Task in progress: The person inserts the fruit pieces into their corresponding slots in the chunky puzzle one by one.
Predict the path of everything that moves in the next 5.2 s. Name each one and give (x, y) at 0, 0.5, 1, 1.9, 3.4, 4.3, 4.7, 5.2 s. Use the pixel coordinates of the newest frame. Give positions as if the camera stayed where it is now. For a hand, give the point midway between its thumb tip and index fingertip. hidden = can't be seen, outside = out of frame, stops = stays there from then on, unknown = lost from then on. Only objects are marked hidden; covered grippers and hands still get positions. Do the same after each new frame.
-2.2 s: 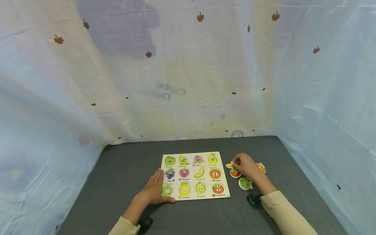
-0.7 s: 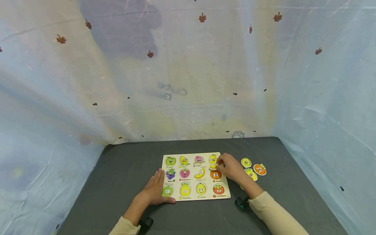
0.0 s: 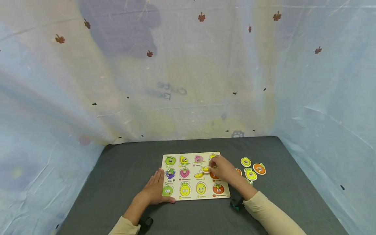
yellow banana puzzle piece: (207, 170) (203, 172) (202, 173) stops
right hand: (207, 170) (203, 172) (201, 173) (200, 175) (212, 172) (230, 168) (237, 167) (248, 166)

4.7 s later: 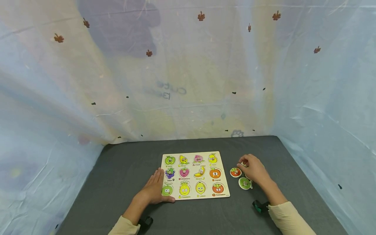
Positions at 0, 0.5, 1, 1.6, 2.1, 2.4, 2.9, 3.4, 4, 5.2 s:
orange fruit puzzle piece: (258, 168) (258, 168) (257, 167) (258, 167) (258, 168) (258, 167) (248, 163) (238, 165) (224, 167) (215, 172)
right hand: (237, 166) (247, 165) (254, 167) (255, 168) (258, 168) (258, 168) (247, 166) (237, 167) (222, 169) (212, 174)

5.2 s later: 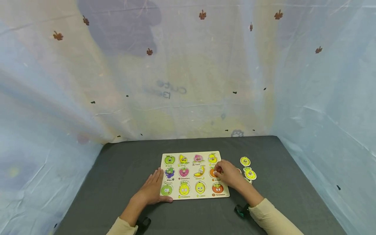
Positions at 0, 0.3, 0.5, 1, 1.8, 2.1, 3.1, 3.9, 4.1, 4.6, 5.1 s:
round green fruit puzzle piece: (244, 184) (244, 184) (244, 184) (244, 184) (244, 184) (244, 184) (244, 183) (244, 182) (242, 181) (231, 174) (220, 171)
right hand: (212, 174) (213, 174) (213, 174) (216, 175) (228, 175) (232, 175) (243, 185) (243, 184) (241, 183) (230, 176) (219, 173)

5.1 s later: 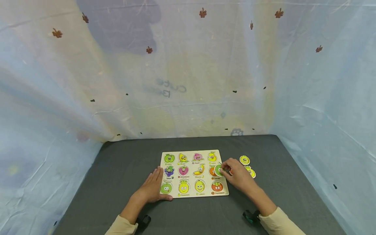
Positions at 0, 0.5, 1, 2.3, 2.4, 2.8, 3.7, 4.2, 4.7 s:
round green fruit puzzle piece: (220, 170) (208, 172) (196, 175) (180, 181) (179, 181) (173, 185) (167, 187) stops
right hand: (218, 172) (206, 173) (195, 177) (179, 182) (177, 182) (172, 184) (165, 188) stops

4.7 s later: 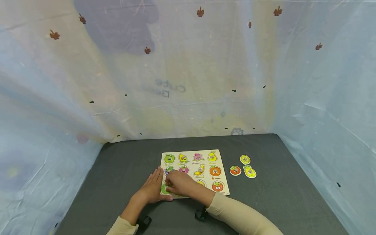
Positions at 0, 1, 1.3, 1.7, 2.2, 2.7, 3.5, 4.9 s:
right hand: (164, 190) (175, 186) (182, 181) (194, 175) (209, 171) (221, 169) (242, 168) (248, 171)

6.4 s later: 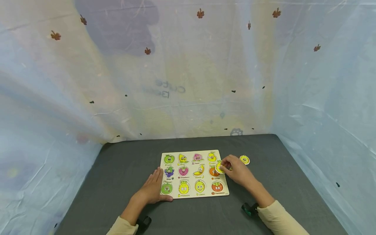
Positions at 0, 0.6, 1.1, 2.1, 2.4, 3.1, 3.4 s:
yellow pineapple puzzle piece: (220, 167) (210, 172) (201, 176) (188, 186) (186, 187) stops
right hand: (219, 169) (207, 173) (200, 177) (186, 186) (184, 188) stops

